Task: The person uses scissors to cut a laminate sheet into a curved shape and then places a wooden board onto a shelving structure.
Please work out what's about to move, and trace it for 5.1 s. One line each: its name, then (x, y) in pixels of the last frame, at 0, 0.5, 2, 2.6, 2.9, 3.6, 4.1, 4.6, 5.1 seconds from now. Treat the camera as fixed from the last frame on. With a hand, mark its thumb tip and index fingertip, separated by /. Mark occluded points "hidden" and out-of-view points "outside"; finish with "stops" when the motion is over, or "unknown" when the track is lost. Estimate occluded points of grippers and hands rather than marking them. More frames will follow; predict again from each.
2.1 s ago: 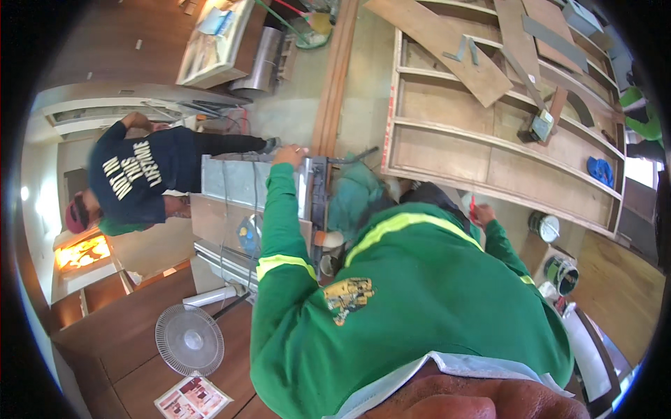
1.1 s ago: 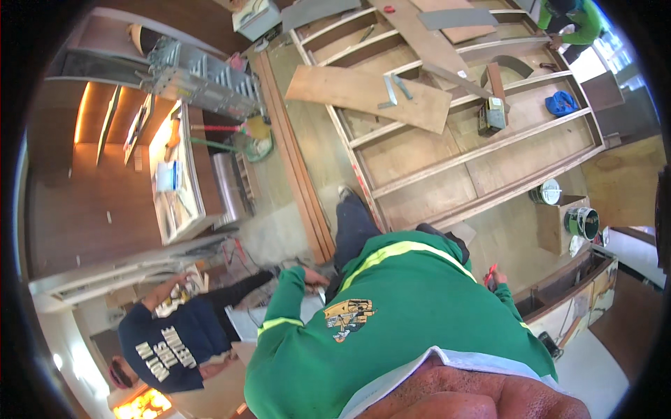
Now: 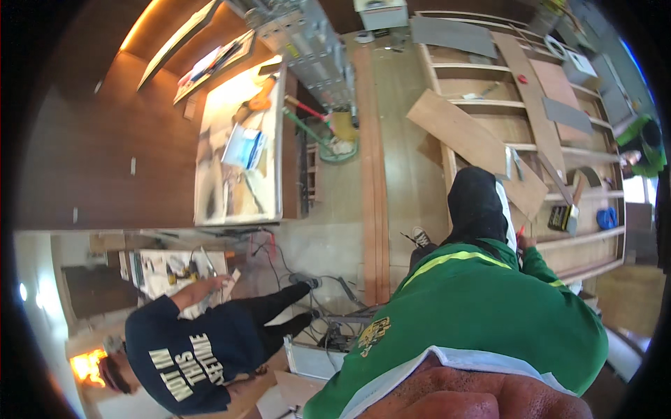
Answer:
red-handled scissors: (520, 234) (485, 187) (465, 176) (464, 186) (463, 191) (480, 195) (478, 160) (502, 154) (510, 156)
wide plywood board: (480, 147) (480, 147) (480, 147) (480, 147) (480, 147) (480, 147) (470, 146) (478, 121) (487, 115)
left hand: (365, 278)/(369, 282) (365, 261)/(369, 263) (376, 140)/(374, 146) (363, 152)/(361, 154) (370, 147)/(367, 149) (389, 131)/(384, 134) (404, 122)/(391, 129) (431, 90)/(419, 85) (472, 78)/(467, 78)
right hand: (514, 231)/(515, 239) (483, 186)/(483, 190) (463, 188)/(463, 194) (448, 208)/(450, 217) (452, 200)/(456, 206) (472, 206)/(474, 207) (477, 173)/(478, 172) (499, 165)/(503, 167) (504, 164)/(509, 169)

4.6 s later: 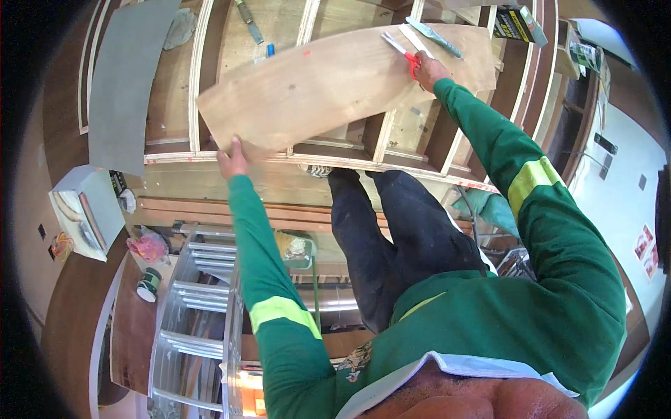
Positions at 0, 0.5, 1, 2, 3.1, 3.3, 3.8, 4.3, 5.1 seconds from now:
red-handled scissors: (408, 58) (406, 36) (388, 32) (365, 29) stops
wide plywood board: (341, 82) (332, 52) (316, 44) stops
left hand: (236, 137)/(220, 149) (220, 50)/(215, 55) (311, 216)/(305, 215) (345, 212)/(339, 212) (342, 210)/(335, 207) (331, 220)/(325, 218) (285, 190)/(281, 191) (260, 174)/(255, 174) (271, 179)/(261, 175)
right hand: (415, 66)/(417, 59) (406, 46)/(415, 41) (396, 39)/(400, 40) (294, 43)/(301, 16) (296, 46)/(300, 17) (298, 40)/(301, 11) (300, 40)/(302, 12) (302, 37)/(306, 10) (288, 37)/(294, 10)

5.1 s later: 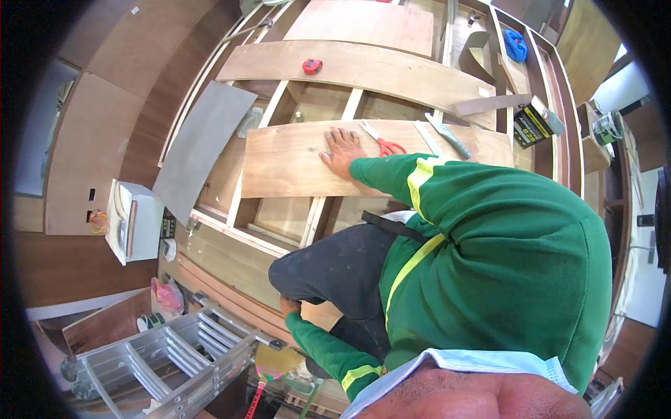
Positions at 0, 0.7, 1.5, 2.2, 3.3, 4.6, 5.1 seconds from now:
left hand: (296, 294)/(288, 287) (276, 292)/(281, 286) (273, 305)/(278, 301) (297, 307)/(289, 310) (313, 293)/(318, 298) stops
right hand: (322, 152)/(329, 129) (339, 182)/(334, 163) (344, 188)/(343, 176) (282, 250)/(268, 248) (289, 293)/(279, 283) stops

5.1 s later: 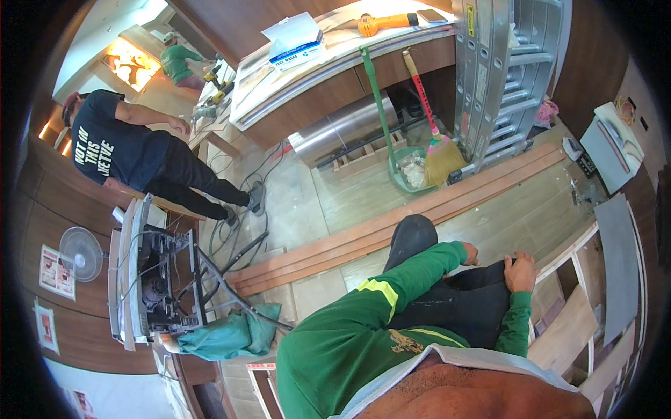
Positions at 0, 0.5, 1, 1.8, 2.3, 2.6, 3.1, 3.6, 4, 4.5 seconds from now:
left hand: (479, 265)/(469, 258) (479, 266)/(469, 258) (478, 266)/(468, 259) (478, 266)/(469, 259) (478, 267)/(469, 259) (478, 267)/(470, 259) (477, 267)/(470, 260) (478, 268)/(471, 262) (478, 266)/(470, 261) (486, 235)/(478, 238)
right hand: (509, 259)/(518, 254) (509, 258)/(518, 254) (509, 258)/(518, 255) (509, 259)/(518, 254) (509, 259)/(518, 254) (509, 259)/(518, 254) (510, 260)/(519, 254) (474, 364)/(440, 349) (456, 337)/(444, 330) (489, 229)/(494, 219)

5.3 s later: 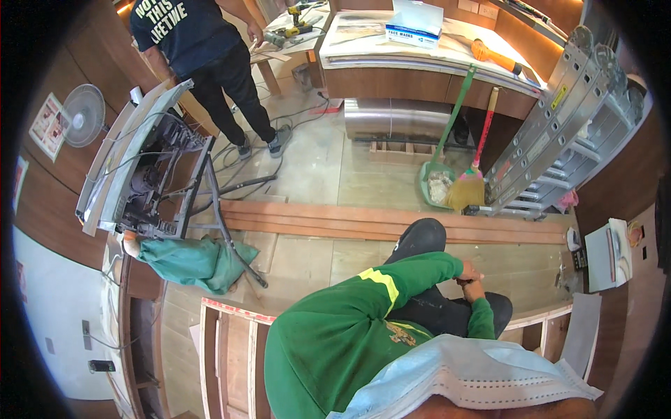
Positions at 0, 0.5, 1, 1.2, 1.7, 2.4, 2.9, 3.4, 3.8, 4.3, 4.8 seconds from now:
left hand: (484, 277)/(469, 283) (477, 274)/(462, 279) (473, 273)/(456, 277) (471, 273)/(453, 277) (470, 275)/(451, 278) (469, 276)/(451, 278) (468, 277)/(451, 279) stops
right hand: (461, 279)/(462, 276) (456, 276)/(460, 273) (452, 280)/(456, 278) (450, 282)/(455, 280) (449, 283)/(454, 284) (449, 284)/(454, 285) (449, 285)/(454, 285) stops

